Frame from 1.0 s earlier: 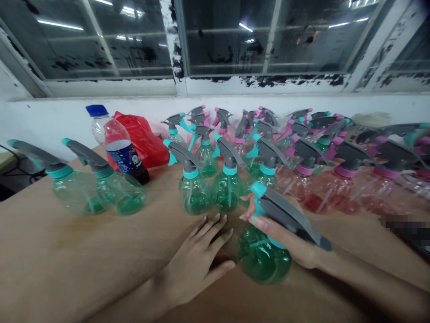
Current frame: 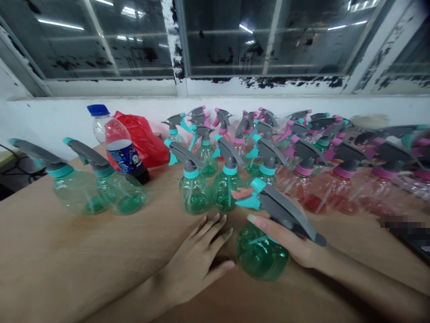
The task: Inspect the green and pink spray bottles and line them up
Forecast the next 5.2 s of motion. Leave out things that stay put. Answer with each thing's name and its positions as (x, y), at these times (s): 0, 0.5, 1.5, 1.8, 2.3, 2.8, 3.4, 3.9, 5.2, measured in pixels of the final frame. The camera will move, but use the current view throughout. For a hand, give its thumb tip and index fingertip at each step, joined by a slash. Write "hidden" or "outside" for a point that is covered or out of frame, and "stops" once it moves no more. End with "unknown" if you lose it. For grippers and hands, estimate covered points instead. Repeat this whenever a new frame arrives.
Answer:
green spray bottle with grey and teal trigger: (265, 238) (266, 238) (266, 237) (266, 237) (266, 238) (265, 235) (235, 240) (165, 238) (156, 184)
green spray bottle with grey and teal trigger: (194, 186) (194, 186) (194, 186) (194, 186) (194, 186) (194, 186) (194, 186) (194, 186) (193, 209)
left hand: (234, 266)/(233, 231) (234, 265)/(233, 232) (233, 264)/(234, 232) (233, 264)/(233, 232) (233, 265)/(234, 230) (234, 267)/(234, 230) (240, 287)/(223, 226) (158, 264)/(150, 230) (161, 259)/(157, 221)
right hand: (249, 220)/(240, 199) (249, 223)/(244, 212) unknown

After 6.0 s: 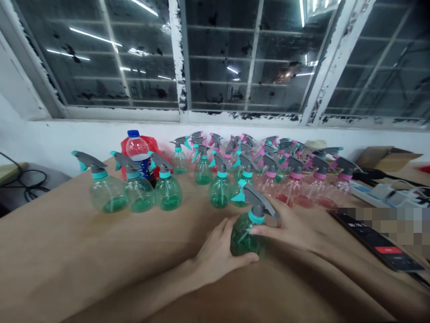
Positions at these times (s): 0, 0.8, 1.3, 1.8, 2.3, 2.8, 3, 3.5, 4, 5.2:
green spray bottle with grey and teal trigger: (249, 229) (253, 216) stops
left hand: (256, 260)/(244, 216) (244, 264)/(232, 216) (240, 253)/(233, 218) unknown
right hand: (252, 227)/(247, 196) (245, 195)/(241, 192) (244, 197)/(239, 189) (244, 198)/(238, 187) (244, 197)/(241, 193) (244, 197)/(238, 188) (245, 197)/(238, 188) (244, 197)/(237, 188) (244, 197)/(240, 193) (245, 198)/(238, 188)

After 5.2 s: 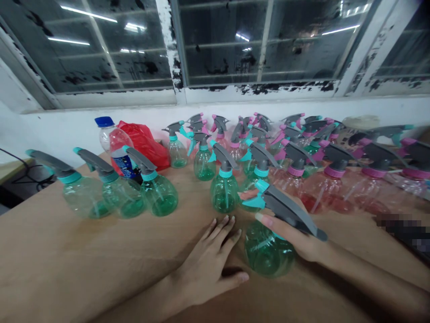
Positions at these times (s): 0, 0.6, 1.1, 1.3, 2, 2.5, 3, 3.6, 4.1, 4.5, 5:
green spray bottle with grey and teal trigger: (271, 236) (271, 236) (272, 237) (271, 236) (271, 236) (237, 240) (187, 237) (193, 191) (191, 185) stops
green spray bottle with grey and teal trigger: (225, 186) (225, 186) (225, 186) (225, 186) (225, 186) (225, 186) (225, 186) (225, 186) (220, 187) (229, 203) (259, 236)
right hand: (258, 219)/(247, 200) (257, 219)/(246, 201) (258, 214)/(254, 213) (257, 216)/(248, 208) (259, 220)/(247, 199) (226, 215)/(231, 222) (162, 216)/(170, 197) (216, 157)/(227, 152) (219, 160)/(228, 157) (225, 174)/(238, 178) (267, 220)/(281, 218)

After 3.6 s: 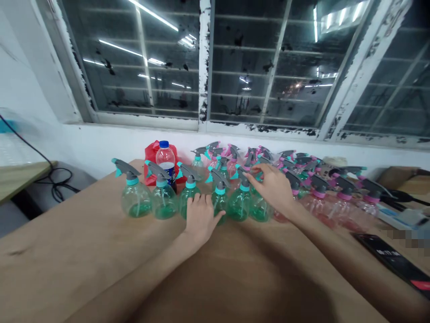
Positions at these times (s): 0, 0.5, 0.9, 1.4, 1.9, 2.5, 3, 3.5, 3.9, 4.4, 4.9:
green spray bottle with grey and teal trigger: (240, 198) (239, 197) (248, 209) (272, 235) (296, 243) (286, 231) stops
left hand: (222, 211)/(211, 200) (221, 205)/(211, 189) (235, 228)/(227, 214) (283, 263)/(264, 231) (310, 280)/(289, 232) (265, 265)/(262, 231) (258, 254)/(253, 230) (257, 251)/(253, 230) unknown
right hand: (247, 173)/(251, 171) (244, 176)/(248, 175) (251, 185)/(257, 189) (284, 210)/(290, 214) (304, 226)/(296, 206) (283, 206)/(280, 208) (276, 206)/(268, 196) (277, 208)/(268, 195) (276, 207)/(266, 196) (277, 209)/(270, 200) (278, 207)/(271, 199)

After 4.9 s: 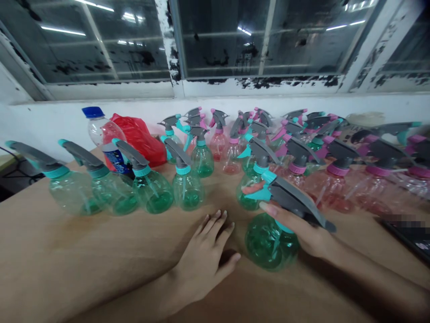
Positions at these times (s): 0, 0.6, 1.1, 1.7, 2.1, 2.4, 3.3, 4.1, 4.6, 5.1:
right hand: (262, 207)/(253, 192) (263, 206)/(252, 192) (262, 207)/(253, 194) (260, 204)/(256, 201) (261, 206)/(253, 190) (260, 207)/(253, 191) (260, 207)/(251, 189) (261, 204)/(256, 199) (259, 209)/(254, 192) (274, 250)/(284, 216)

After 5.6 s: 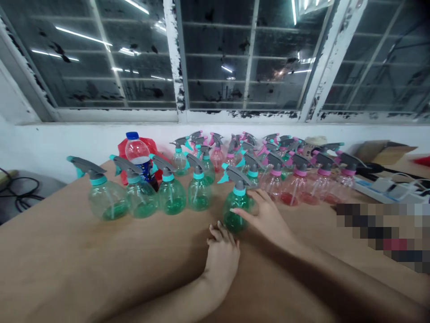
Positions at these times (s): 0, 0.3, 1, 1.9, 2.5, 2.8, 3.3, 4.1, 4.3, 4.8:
green spray bottle with grey and teal trigger: (237, 203) (228, 192) (227, 186) stops
green spray bottle with grey and teal trigger: (251, 182) (251, 182) (251, 182) (251, 182) (251, 182) (251, 182) (251, 185) (264, 230) (266, 235) (278, 222)
left hand: (235, 241)/(230, 229) (237, 244)/(233, 233) (245, 247)/(245, 230) (246, 246)/(244, 227) (246, 244)/(245, 227) (245, 243)/(245, 223) (244, 241)/(244, 222) (262, 262)/(253, 221) (266, 267)/(254, 223) (261, 274)/(251, 224)
right hand: (235, 208)/(241, 194) (223, 195)/(231, 184) (253, 217)/(246, 214) (256, 223)/(249, 218) (261, 210)/(258, 206) (259, 185)/(264, 179) (248, 181)/(257, 175) (262, 219)/(258, 205) (258, 213)/(252, 203) (271, 201)/(260, 193)

